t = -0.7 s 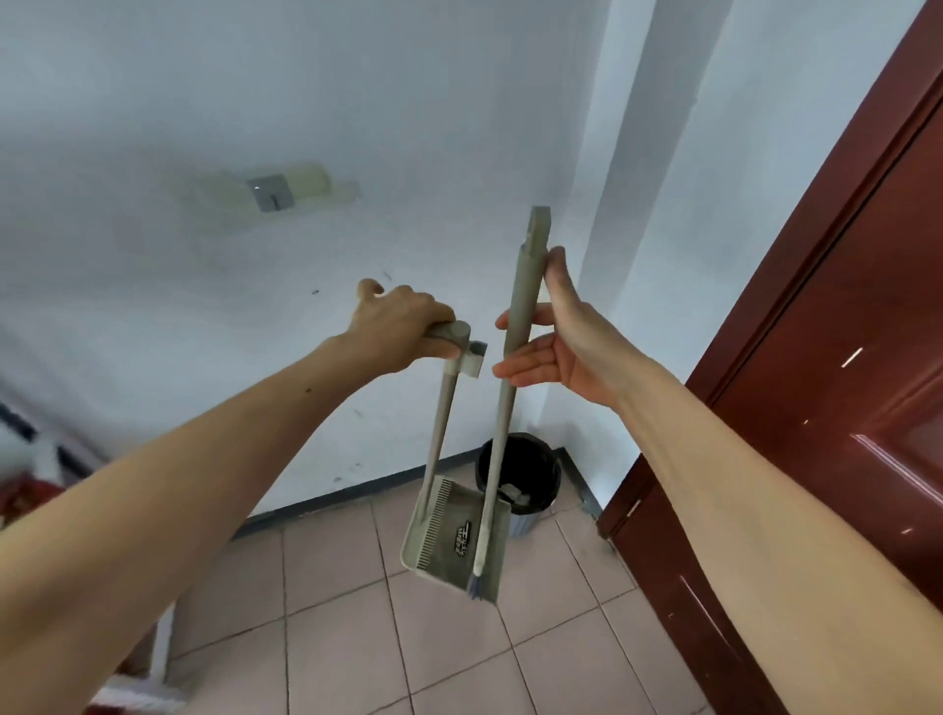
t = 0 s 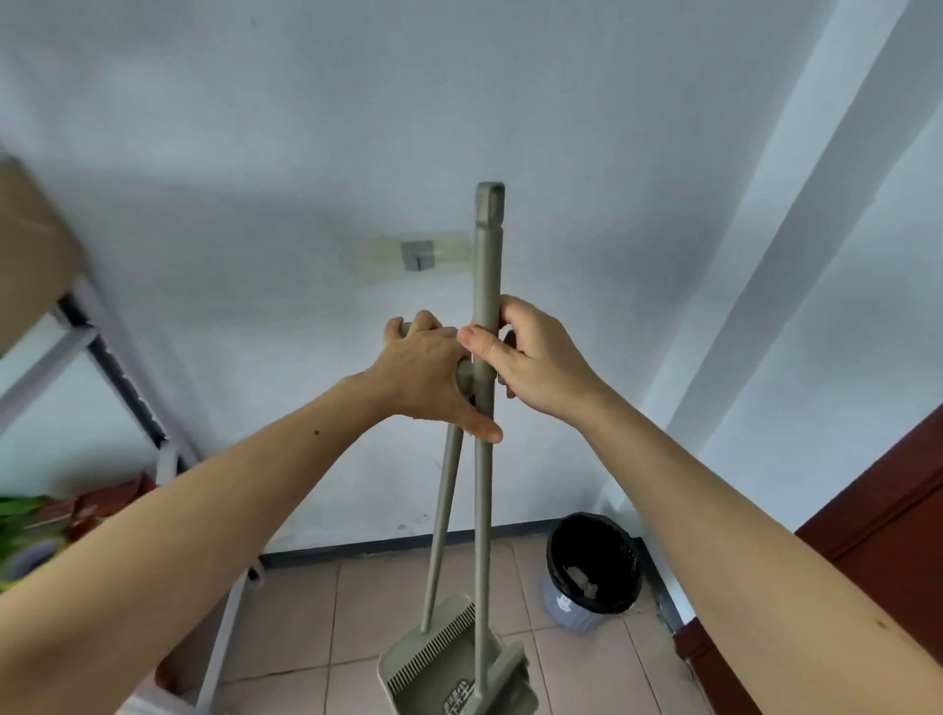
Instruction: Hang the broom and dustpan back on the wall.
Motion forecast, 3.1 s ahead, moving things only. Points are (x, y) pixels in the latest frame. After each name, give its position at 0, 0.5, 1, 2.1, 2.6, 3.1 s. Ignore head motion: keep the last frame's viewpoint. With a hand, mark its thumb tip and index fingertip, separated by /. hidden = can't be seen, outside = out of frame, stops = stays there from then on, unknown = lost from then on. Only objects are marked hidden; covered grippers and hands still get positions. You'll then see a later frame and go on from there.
gray-green long-handled broom: (483, 479) (427, 368) (433, 319) (435, 325) (427, 329) (423, 331)
gray-green long-handled dustpan: (441, 663) (383, 508) (412, 433) (415, 454) (411, 437) (408, 442)
left hand: (504, 437)/(486, 375) (451, 330)/(424, 310) (449, 307)/(418, 279) (449, 307)/(435, 302) (441, 326)/(428, 313) (407, 346)/(390, 318)
right hand: (462, 326)/(477, 337) (453, 242)/(450, 249) (410, 353)/(410, 329) (413, 352)/(422, 338) (404, 355)/(417, 348) (433, 393)/(439, 361)

